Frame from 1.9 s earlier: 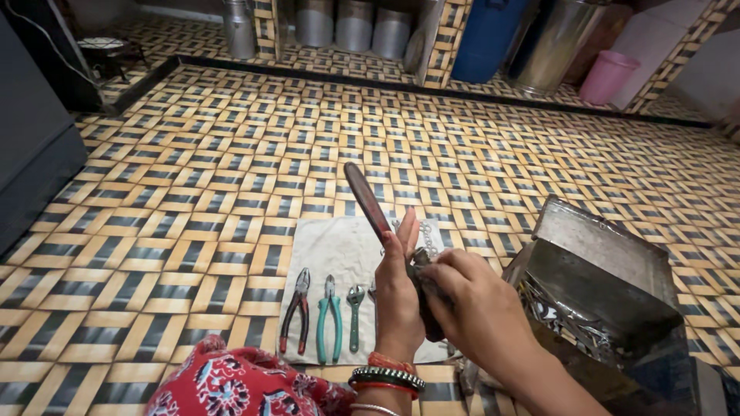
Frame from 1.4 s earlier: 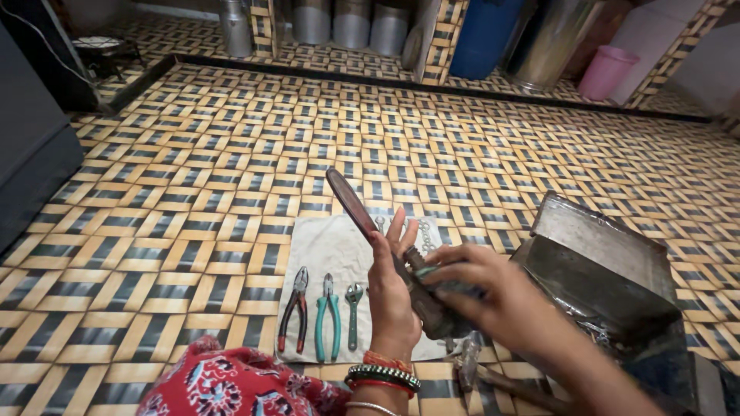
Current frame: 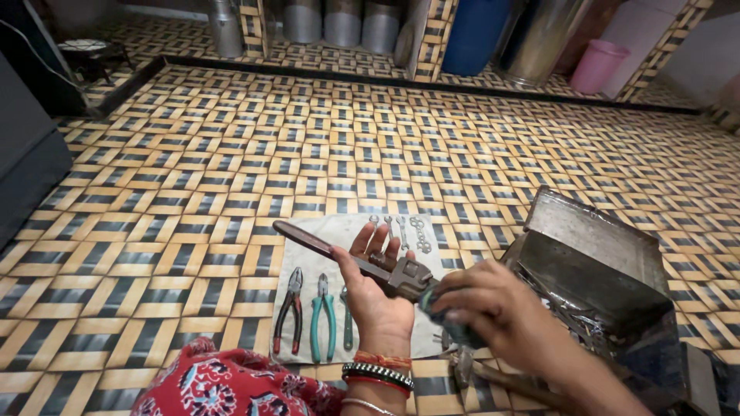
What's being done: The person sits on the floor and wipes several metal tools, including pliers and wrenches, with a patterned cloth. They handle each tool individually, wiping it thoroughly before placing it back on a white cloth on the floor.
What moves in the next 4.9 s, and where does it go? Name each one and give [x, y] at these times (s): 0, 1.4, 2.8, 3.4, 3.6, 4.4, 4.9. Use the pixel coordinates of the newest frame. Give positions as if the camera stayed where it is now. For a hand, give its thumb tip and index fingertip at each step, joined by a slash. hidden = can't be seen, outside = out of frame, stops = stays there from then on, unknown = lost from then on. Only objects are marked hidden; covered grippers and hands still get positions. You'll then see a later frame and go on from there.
rusty pipe wrench: [368, 267] [388, 279] [392, 252] [380, 252] stops
blue-green patterned cloth: [449, 315] [430, 313] [417, 256] [396, 268] [395, 292] [405, 280] [428, 286]
left hand: [332, 248]/[366, 230] [354, 261]/[389, 251] [351, 251]/[405, 217] [346, 247]/[389, 214] [352, 251]/[385, 219] [380, 256]/[396, 217] [383, 268]/[401, 225]
right hand: [451, 320]/[439, 309] [440, 329]/[430, 291] [416, 251]/[411, 234] [401, 286]/[399, 264] [396, 301]/[394, 277] [406, 254]/[404, 233] [433, 257]/[437, 256]

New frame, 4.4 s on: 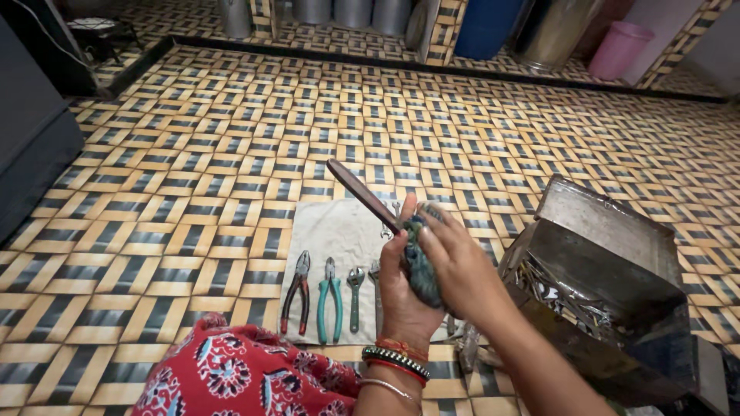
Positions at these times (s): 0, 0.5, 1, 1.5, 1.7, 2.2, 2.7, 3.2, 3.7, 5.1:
rusty pipe wrench: [398, 231] [395, 235] [388, 241] [386, 234] [396, 231] [405, 225] [400, 226] [398, 242] [396, 227] [414, 218]
blue-green patterned cloth: [421, 261] [443, 269] [434, 274] [431, 279] [437, 272] [417, 254] [419, 252] [503, 240] [445, 261] [467, 284]
left hand: [397, 235]/[413, 198] [400, 247]/[419, 205] [382, 229]/[397, 232] [376, 226]/[403, 220] [364, 228]/[414, 196] [375, 233]/[431, 207] [376, 229]/[429, 209] [384, 230]/[408, 196] [419, 246]/[423, 198] [420, 220]/[427, 231]
right hand: [422, 235]/[420, 214] [449, 239]/[452, 239] [434, 285]/[446, 249] [435, 289]/[447, 255] [438, 264]/[441, 231] [410, 240]/[416, 207] [413, 242]/[416, 213] [513, 199]/[490, 194] [449, 239]/[437, 244] [477, 260]/[461, 263]

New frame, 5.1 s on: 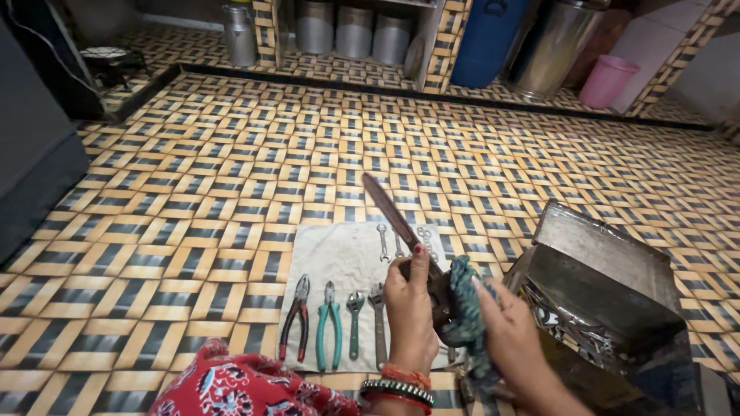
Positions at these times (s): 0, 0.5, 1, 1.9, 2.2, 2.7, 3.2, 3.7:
rusty pipe wrench: [414, 248] [406, 252] [384, 259] [400, 256] [403, 262] [396, 285] [472, 214] [444, 212]
blue-green patterned cloth: [467, 314] [431, 292] [415, 286] [460, 311] [468, 291] [528, 249] [515, 214] [478, 226]
left hand: [420, 251]/[427, 261] [407, 253]/[418, 269] [378, 258]/[389, 269] [398, 254]/[411, 269] [395, 262]/[430, 257] [400, 254]/[423, 249] [482, 196]/[515, 197] [461, 201]/[484, 199]
right hand: [476, 291]/[461, 293] [445, 300]/[457, 283] [424, 292]/[438, 283] [462, 316]/[472, 283] [481, 330]/[484, 289] [534, 265]/[537, 228] [520, 222]/[524, 187] [485, 230]/[484, 206]

